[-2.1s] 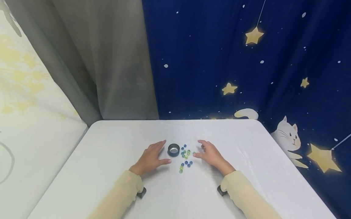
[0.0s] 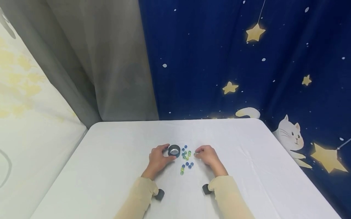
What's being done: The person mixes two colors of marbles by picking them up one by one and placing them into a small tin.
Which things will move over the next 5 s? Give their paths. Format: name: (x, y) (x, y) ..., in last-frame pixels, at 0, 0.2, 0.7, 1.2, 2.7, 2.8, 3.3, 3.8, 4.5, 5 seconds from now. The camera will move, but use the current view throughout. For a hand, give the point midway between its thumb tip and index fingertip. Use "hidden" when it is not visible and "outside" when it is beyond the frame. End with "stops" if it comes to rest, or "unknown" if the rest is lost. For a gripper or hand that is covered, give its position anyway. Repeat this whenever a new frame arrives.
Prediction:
green glass marble: (195, 154) (195, 154) (195, 153) (194, 154) (190, 148) (189, 148) (184, 148) (181, 147) hidden hidden
right hand: (192, 154) (193, 155) (192, 153) (191, 154) (187, 148) (186, 147) (181, 148) (178, 147) (177, 145) (182, 145)

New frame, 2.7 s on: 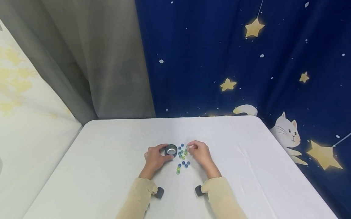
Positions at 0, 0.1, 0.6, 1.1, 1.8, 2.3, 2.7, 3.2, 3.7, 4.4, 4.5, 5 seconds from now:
green glass marble: (188, 148) (187, 147) (182, 147) (179, 147) hidden hidden hidden hidden hidden hidden hidden hidden
right hand: (184, 147) (183, 147) (179, 148) (176, 147) (174, 145) (180, 145) (183, 147) (183, 157) (185, 162) stops

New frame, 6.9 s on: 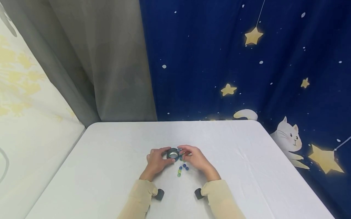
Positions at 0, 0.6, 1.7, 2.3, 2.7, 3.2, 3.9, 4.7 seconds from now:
blue glass marble: (187, 168) (187, 168) (187, 168) (187, 169) (187, 168) (187, 167) (186, 161) (184, 153)
right hand: (177, 153) (177, 152) (183, 167) (184, 170) (185, 170) (185, 168) (184, 162) (181, 155)

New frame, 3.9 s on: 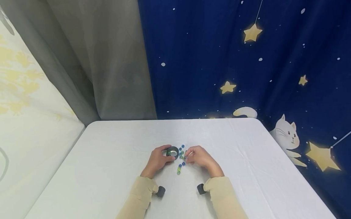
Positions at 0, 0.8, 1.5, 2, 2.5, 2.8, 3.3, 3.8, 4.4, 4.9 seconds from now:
blue glass marble: (185, 158) (183, 151) (180, 148) (178, 147) hidden hidden hidden hidden hidden hidden
right hand: (183, 159) (180, 153) (177, 152) (176, 150) (178, 149) (179, 155) (179, 162) (180, 165) (181, 164) (181, 161)

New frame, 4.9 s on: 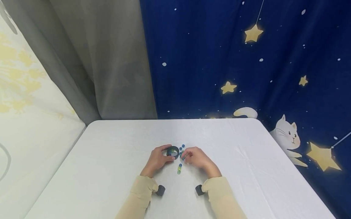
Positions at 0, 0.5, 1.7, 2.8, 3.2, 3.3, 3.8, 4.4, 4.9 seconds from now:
blue glass marble: (183, 158) (182, 154) (177, 150) hidden hidden hidden hidden hidden hidden
right hand: (181, 159) (179, 155) (175, 152) (176, 160) (176, 165) (176, 166) (177, 168) stops

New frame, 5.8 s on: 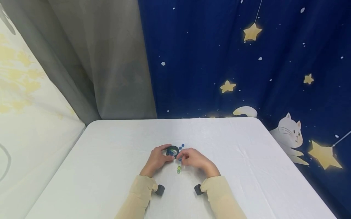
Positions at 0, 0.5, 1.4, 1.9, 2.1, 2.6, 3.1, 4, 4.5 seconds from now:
blue glass marble: (180, 159) (179, 154) (177, 149) (176, 148) (177, 148) hidden hidden hidden hidden
right hand: (177, 161) (176, 156) (174, 153) (174, 152) (174, 152) (173, 152) (175, 162) (176, 168) (177, 167)

